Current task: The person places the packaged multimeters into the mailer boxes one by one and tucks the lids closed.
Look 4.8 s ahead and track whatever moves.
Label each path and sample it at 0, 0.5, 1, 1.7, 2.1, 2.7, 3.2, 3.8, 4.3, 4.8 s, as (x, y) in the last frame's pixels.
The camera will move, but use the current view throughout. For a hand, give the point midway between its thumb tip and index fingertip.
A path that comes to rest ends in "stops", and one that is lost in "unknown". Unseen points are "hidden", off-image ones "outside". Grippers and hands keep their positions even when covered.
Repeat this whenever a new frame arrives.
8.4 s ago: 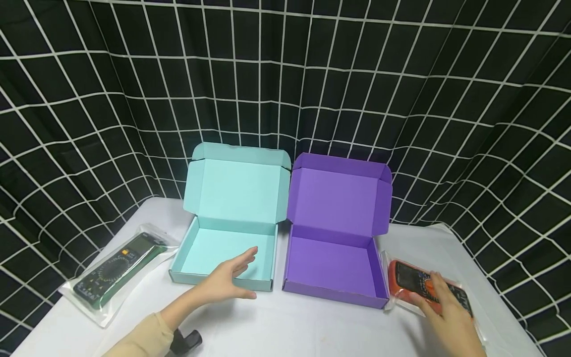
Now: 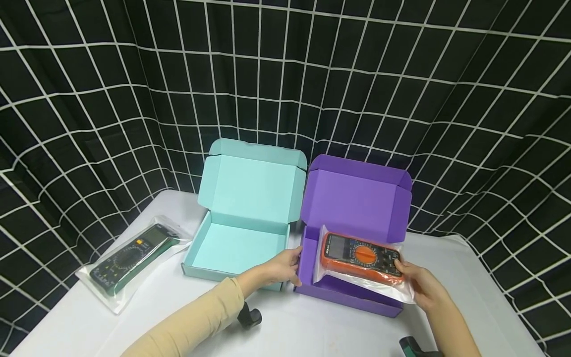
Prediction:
orange multimeter in plastic bag: hidden hidden (348, 262) (344, 264) (344, 263) (341, 266) (350, 280) stops
left hand: (308, 266) (308, 265) (308, 266) (308, 265) (308, 266) (308, 265) (314, 241) (313, 228) (313, 218) (319, 218)

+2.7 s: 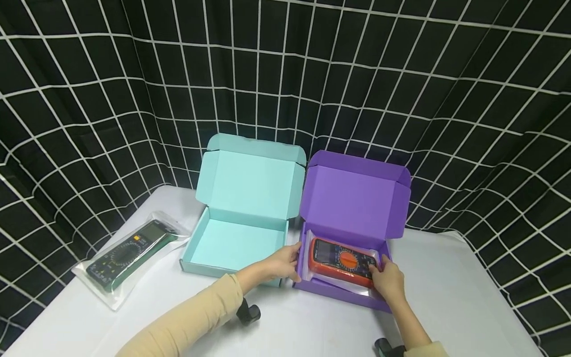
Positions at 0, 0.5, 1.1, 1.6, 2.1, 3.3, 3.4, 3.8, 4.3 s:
orange multimeter in plastic bag: (343, 264) (355, 284) stops
purple mailer box: (352, 231) (352, 232) (352, 232) (352, 233) (353, 232) (355, 253) (355, 253) (355, 254) (355, 260)
left hand: (307, 262) (313, 238) (312, 225) (312, 215) (318, 214) (308, 229) (308, 229) (307, 220) (307, 218)
right hand: (385, 260) (411, 235) (415, 225) (418, 226) (417, 229) (421, 251) (421, 251) (436, 248) (445, 254)

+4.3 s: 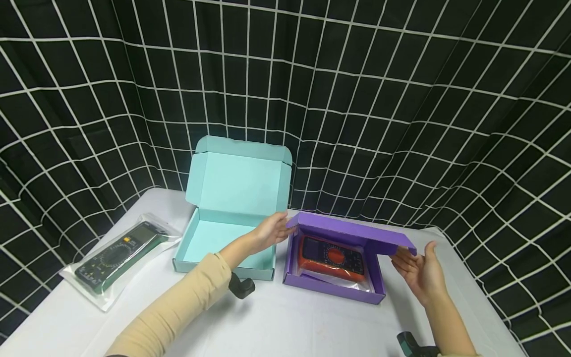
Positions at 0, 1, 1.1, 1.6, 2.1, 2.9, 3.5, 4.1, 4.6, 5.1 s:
purple mailer box: (342, 254) (340, 259) (339, 260) (338, 261) (339, 259) (338, 261) (337, 263) stops
left hand: (296, 216) (294, 233) (294, 234) (296, 241) (301, 241) (298, 265) (295, 272) (296, 276) (295, 277) (298, 266)

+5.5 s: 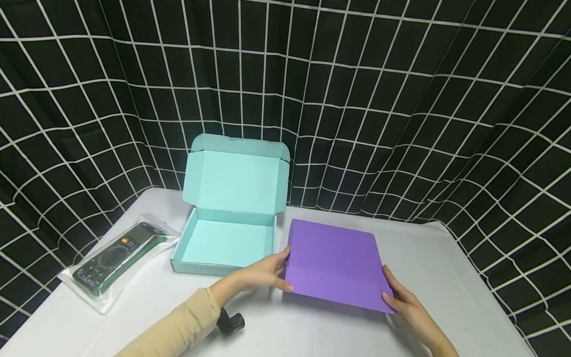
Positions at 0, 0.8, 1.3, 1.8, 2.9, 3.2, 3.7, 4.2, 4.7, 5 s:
left hand: (296, 267) (297, 271) (295, 276) (294, 275) (294, 275) (284, 269) (254, 257) (216, 250) (188, 248) (178, 251)
right hand: (388, 280) (387, 285) (385, 289) (384, 292) (388, 269) (367, 264) (323, 260) (296, 254) (275, 250) (272, 251)

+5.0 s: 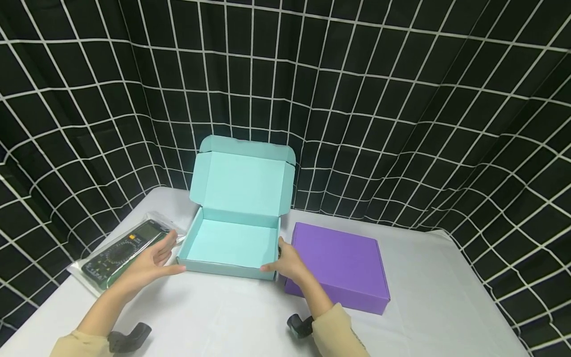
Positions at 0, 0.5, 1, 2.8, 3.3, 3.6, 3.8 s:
dark green multimeter in plastic bag: (124, 254) (124, 254) (124, 254) hidden (133, 241) stops
left hand: (184, 248) (174, 246) (146, 247) unknown

